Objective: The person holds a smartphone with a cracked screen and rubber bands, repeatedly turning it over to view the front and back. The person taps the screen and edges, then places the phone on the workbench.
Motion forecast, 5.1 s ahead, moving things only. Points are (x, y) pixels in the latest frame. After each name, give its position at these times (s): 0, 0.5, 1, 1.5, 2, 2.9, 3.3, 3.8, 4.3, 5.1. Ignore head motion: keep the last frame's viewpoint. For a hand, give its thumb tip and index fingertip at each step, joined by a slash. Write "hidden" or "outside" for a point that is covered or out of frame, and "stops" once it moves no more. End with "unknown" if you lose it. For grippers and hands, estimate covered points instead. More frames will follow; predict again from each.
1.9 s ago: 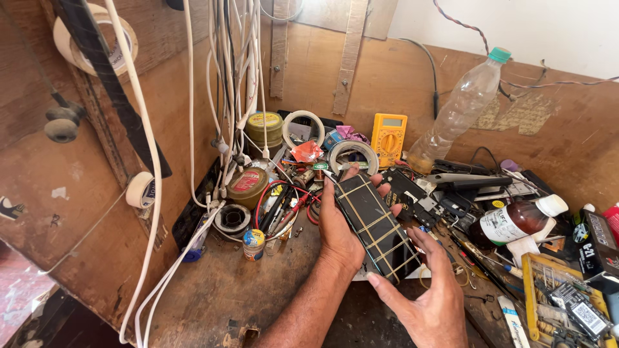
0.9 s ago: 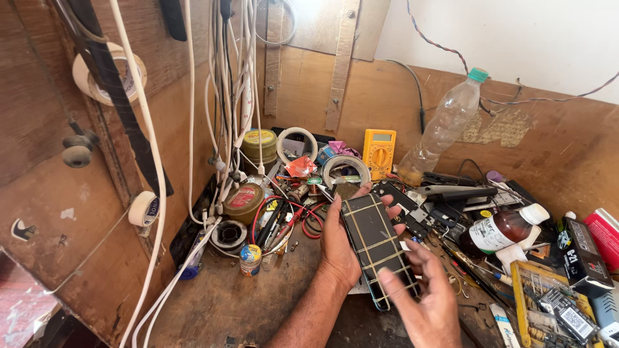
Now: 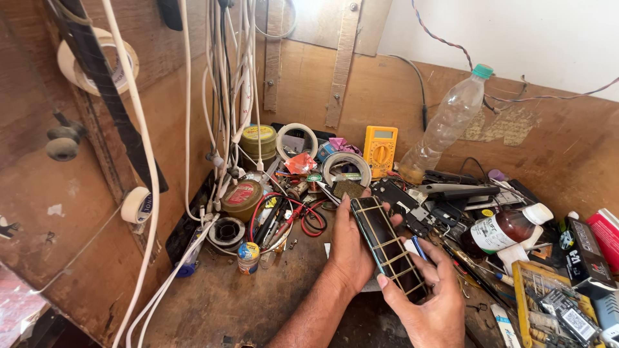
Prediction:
turquoise smartphone wrapped in rubber bands: (389, 250) (383, 249) (388, 241) (400, 248) (417, 251) (416, 253) (416, 260) (413, 259) (413, 232) (393, 218)
left hand: (343, 200)/(373, 190) (343, 197)/(393, 200) (352, 196)/(385, 198) (361, 193)/(376, 185) (391, 206)/(392, 190) (373, 219)/(389, 195) (372, 224)/(389, 204) (369, 228)/(387, 207) (370, 196)/(374, 181) (369, 203)/(381, 202)
right hand: (383, 278)/(421, 240) (413, 254)/(425, 233) (370, 272)/(406, 227) (400, 262)/(409, 239) (415, 267)/(426, 239) (412, 266)/(432, 241) (415, 273)/(433, 244) (414, 274)/(429, 249) (404, 263)/(444, 231) (382, 247)/(425, 207)

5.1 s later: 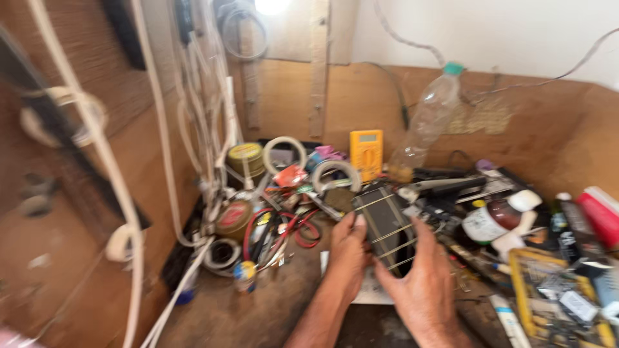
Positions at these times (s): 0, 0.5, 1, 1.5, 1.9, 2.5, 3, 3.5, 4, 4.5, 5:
turquoise smartphone wrapped in rubber bands: (388, 230) (375, 230) (363, 228) (375, 214) (367, 213) (361, 219) (358, 228) (361, 222) (363, 221) (358, 225) (356, 225)
left hand: (362, 216)/(375, 214) (348, 199)/(361, 200) (330, 189)/(374, 185) (347, 188)/(395, 194) (341, 191)/(379, 196) (336, 198)/(367, 202) (323, 193)/(359, 194) (325, 182)/(372, 172) (334, 183)/(376, 170) (326, 193)/(366, 180) (320, 191)/(371, 187)
right hand: (380, 262)/(418, 217) (404, 249)/(403, 231) (362, 274)/(379, 244) (365, 243)/(370, 207) (357, 229)/(361, 199) (349, 232)/(352, 206) (412, 229)/(406, 203) (417, 256)/(416, 231) (416, 266)/(417, 239) (415, 260)/(407, 247) (398, 257)/(392, 257)

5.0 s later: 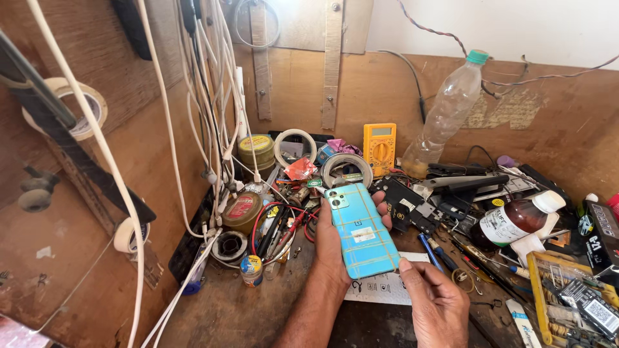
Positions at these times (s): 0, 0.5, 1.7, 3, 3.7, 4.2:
turquoise smartphone wrapped in rubber bands: (362, 231) (359, 232) (379, 245) (373, 210) (415, 208) (420, 212)
left hand: (323, 194)/(379, 191) (316, 198)/(364, 189) (357, 187)/(402, 178) (333, 184)/(360, 188) (329, 200)/(344, 202) (367, 219)/(371, 229)
right hand: (406, 267)/(400, 267) (396, 269)/(392, 267) (442, 238)/(440, 226) (401, 222)/(387, 221) (456, 210)/(422, 211) (442, 203)/(433, 212)

